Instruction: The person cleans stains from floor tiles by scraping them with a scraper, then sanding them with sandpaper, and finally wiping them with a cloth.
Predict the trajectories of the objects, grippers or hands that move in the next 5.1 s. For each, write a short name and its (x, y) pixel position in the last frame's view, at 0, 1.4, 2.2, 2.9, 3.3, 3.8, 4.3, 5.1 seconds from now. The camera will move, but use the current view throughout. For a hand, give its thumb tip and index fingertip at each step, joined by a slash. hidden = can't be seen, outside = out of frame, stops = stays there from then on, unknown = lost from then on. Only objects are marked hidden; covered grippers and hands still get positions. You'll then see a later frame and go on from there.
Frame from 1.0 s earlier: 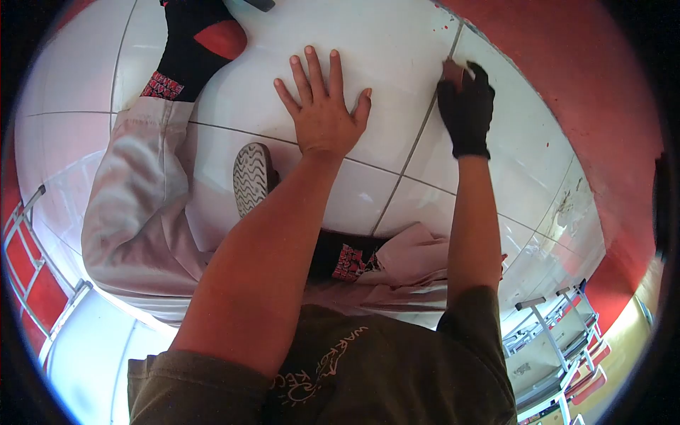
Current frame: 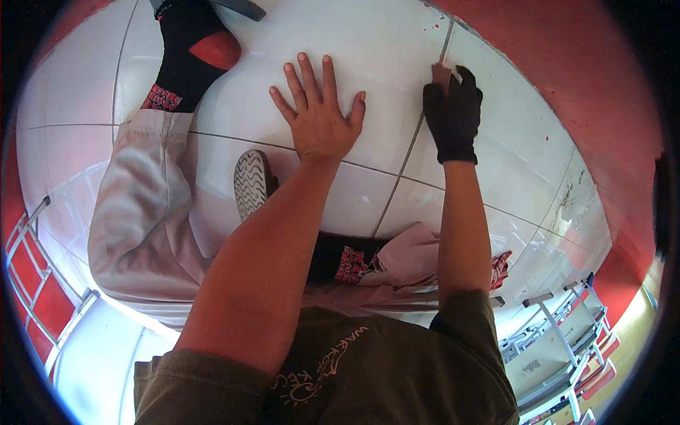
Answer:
small piece of sandpaper: (443, 76) (436, 75) (444, 76) (459, 80) (459, 81) (459, 74) (448, 86) (447, 96)
right hand: (435, 84)/(449, 70) (417, 98)/(435, 79) (419, 95)/(447, 71) (434, 89)/(450, 64) (430, 88)/(448, 65) (432, 81)/(448, 60) (422, 100)/(440, 76) (415, 108)/(437, 85)

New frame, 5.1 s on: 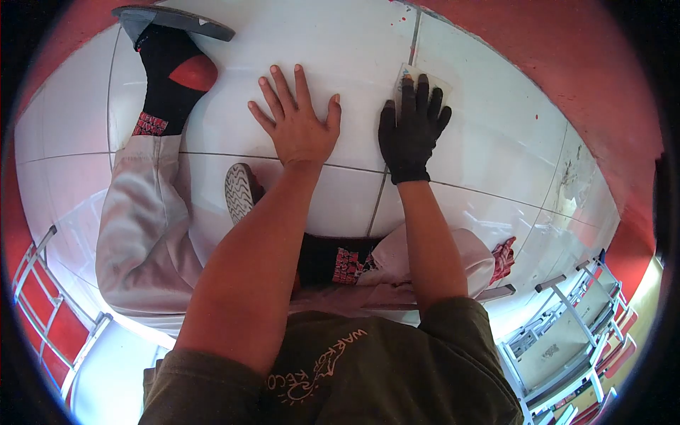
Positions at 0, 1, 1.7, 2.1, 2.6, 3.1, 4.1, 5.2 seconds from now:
small piece of sandpaper: (421, 87) (431, 67) (416, 45) (401, 27) (403, 30) (414, 39) (407, 28) (452, 114)
right hand: (391, 104)/(410, 77) (397, 75)/(421, 53) (382, 56)/(404, 30) (369, 38)/(393, 14) (377, 40)/(400, 19) (380, 49)/(402, 25) (374, 41)/(393, 17) (424, 132)/(444, 104)

